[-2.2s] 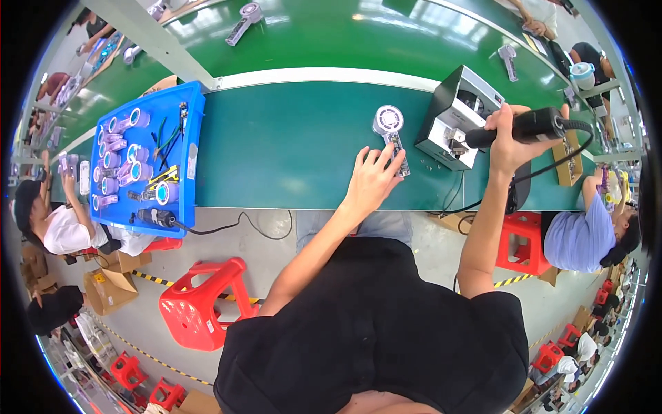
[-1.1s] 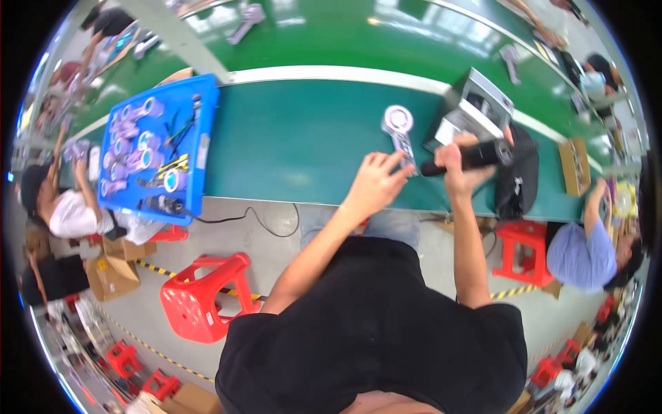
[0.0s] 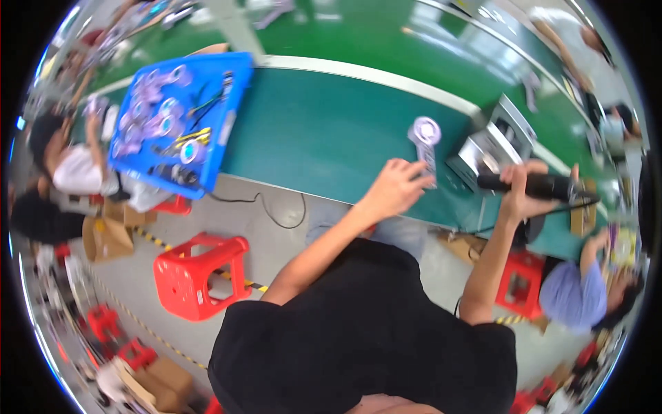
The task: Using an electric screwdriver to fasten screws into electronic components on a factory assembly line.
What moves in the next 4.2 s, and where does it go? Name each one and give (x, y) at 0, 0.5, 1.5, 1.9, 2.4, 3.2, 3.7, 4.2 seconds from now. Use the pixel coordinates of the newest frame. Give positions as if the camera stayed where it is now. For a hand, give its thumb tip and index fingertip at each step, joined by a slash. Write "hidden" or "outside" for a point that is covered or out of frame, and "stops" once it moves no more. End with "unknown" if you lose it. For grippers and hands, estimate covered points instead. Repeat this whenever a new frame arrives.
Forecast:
black electric screwdriver: (530, 185) (540, 168) (531, 158) (544, 166) (520, 166) (483, 187) (469, 193) (474, 189)
right hand: (519, 161)/(572, 165) (529, 144)/(572, 144) (517, 134)/(560, 130) (534, 139)/(577, 142) (511, 144)/(553, 135) (458, 172)/(511, 156) (441, 176)/(491, 164) (445, 172)/(500, 165)

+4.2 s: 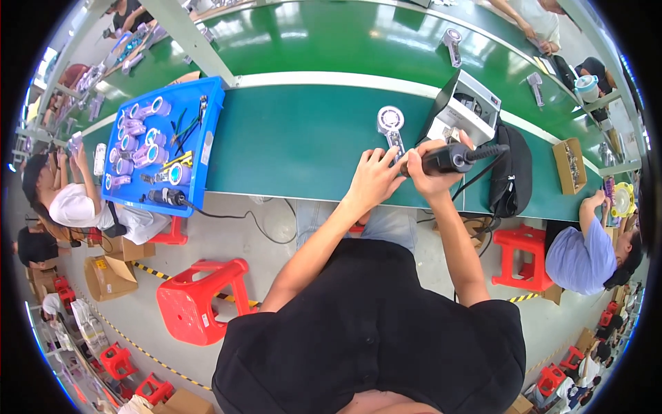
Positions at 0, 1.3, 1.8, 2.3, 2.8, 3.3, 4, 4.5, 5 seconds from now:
black electric screwdriver: (440, 160) (465, 167) (507, 127) (484, 114) (528, 138) (502, 120) (454, 116) (444, 117) (494, 132)
lilac handheld fan body: (452, 46) (404, 78) (398, 138) (392, 140) stops
left hand: (401, 178)/(407, 154) (388, 112)/(390, 85) (389, 181)/(398, 153) (386, 183)/(391, 151) (396, 187)/(400, 156) stops
right hand: (408, 151)/(459, 129) (436, 164)/(474, 143) (494, 105)/(527, 94) (466, 93)/(491, 87) (521, 110)/(549, 102) (493, 95)/(521, 84) (444, 96)/(481, 75) (427, 101)/(458, 82) (488, 110)/(525, 100)

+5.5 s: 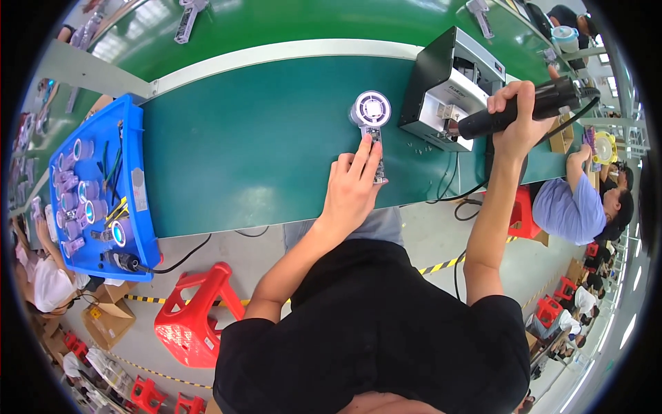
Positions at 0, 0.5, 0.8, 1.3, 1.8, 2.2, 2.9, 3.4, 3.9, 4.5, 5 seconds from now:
black electric screwdriver: (517, 110) (449, 102) (439, 106) (439, 145) (525, 118) (513, 106) (478, 152) (475, 176) (527, 117) (478, 156) (464, 164)
left hand: (378, 182)/(379, 145) (383, 182)/(381, 144) (384, 184)/(382, 145) (383, 183)/(382, 145) (392, 173)/(383, 135) (385, 175)/(388, 151) (384, 173)/(390, 158) (384, 172)/(390, 158) (384, 174)/(390, 153) stops
right hand: (523, 84)/(547, 67) (412, 84)/(464, 43) (396, 90)/(444, 57) (385, 121)/(454, 93) (517, 86)/(553, 79) (511, 76)/(529, 60) (461, 138)/(499, 109) (463, 164)/(505, 135) (519, 85)/(554, 76) (466, 136)/(509, 101) (440, 148)/(492, 115)

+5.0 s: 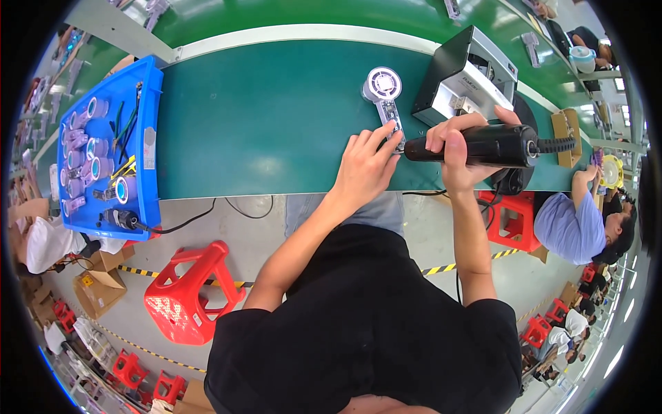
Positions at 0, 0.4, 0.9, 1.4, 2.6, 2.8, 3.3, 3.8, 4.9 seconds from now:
black electric screwdriver: (472, 146) (459, 170) (494, 175) (526, 198) (510, 96) (492, 96) (471, 92) (470, 108) (474, 93)
lilac handheld fan body: (386, 103) (386, 103) (376, 72) outside stops
lilac handheld fan body: (452, 6) (452, 6) (452, 6) (452, 6) (389, 112) stops
left hand: (394, 159)/(400, 136) (384, 154)/(398, 136) (384, 117)/(392, 95) (429, 20)/outside (387, 159)/(388, 122) stops
right hand: (450, 129)/(501, 102) (419, 154)/(465, 134) (472, 164)/(521, 153) (516, 191)/(547, 189) (510, 69)/(563, 72) (485, 70)/(562, 80) (452, 70)/(537, 69) (441, 88)/(498, 71) (447, 74)/(535, 62)

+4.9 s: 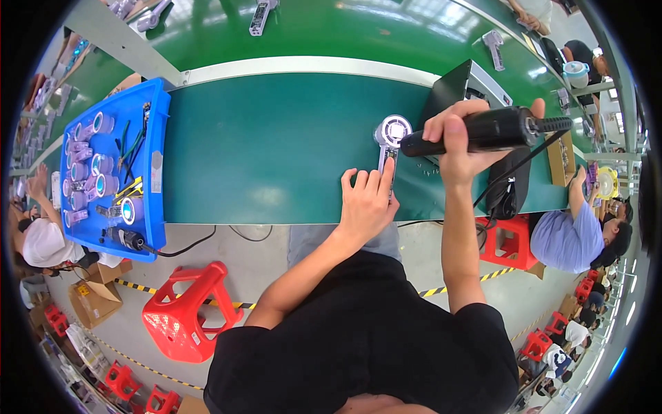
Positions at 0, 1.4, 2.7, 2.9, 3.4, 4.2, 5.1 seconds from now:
black electric screwdriver: (471, 132) (529, 142) (482, 194) (485, 195) (525, 139) (483, 187) (484, 208)
left hand: (387, 193)/(389, 157) (404, 190)/(401, 153) (401, 191)/(407, 180) (402, 192)/(407, 180) (400, 192)/(406, 177) (398, 190)/(406, 174) (394, 179)/(401, 163)
right hand: (446, 117)/(529, 98) (523, 112)/(578, 116) (469, 176)/(469, 179) (476, 180)/(477, 176) (520, 110)/(567, 109) (478, 176)/(526, 151) (466, 221)/(464, 191)

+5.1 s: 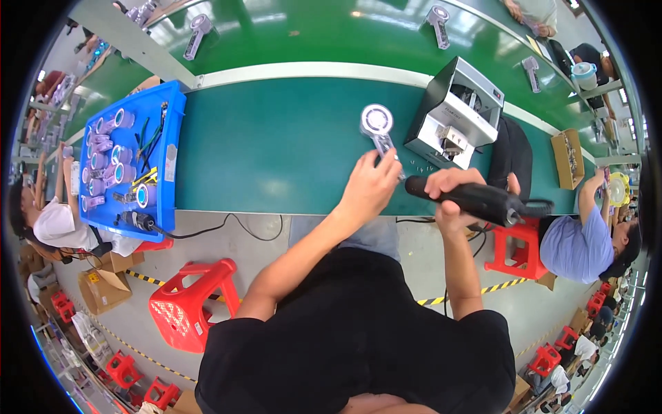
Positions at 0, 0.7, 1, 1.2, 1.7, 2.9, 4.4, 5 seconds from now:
black electric screwdriver: (465, 198) (462, 208) (491, 197) (524, 163) (502, 117) (436, 136) (432, 128) (418, 131)
lilac handheld fan body: (381, 136) (293, 10) (293, 10) (293, 10) (293, 10) (293, 10) (293, 10) hidden
lilac handheld fan body: (439, 25) (439, 25) (418, 44) (368, 77) (376, 144) stops
left hand: (389, 177)/(394, 161) (432, 54)/(434, 36) (388, 65)/(406, 50) (362, 115)/(365, 91) (380, 187)/(379, 161) (383, 191)/(382, 164) stops
right hand: (444, 209)/(448, 183) (427, 195)/(478, 191) (469, 184)/(517, 176) (515, 139)/(563, 135) (494, 87)/(551, 81) (416, 119)/(426, 114) (418, 107)/(426, 104) (391, 113)/(398, 119)

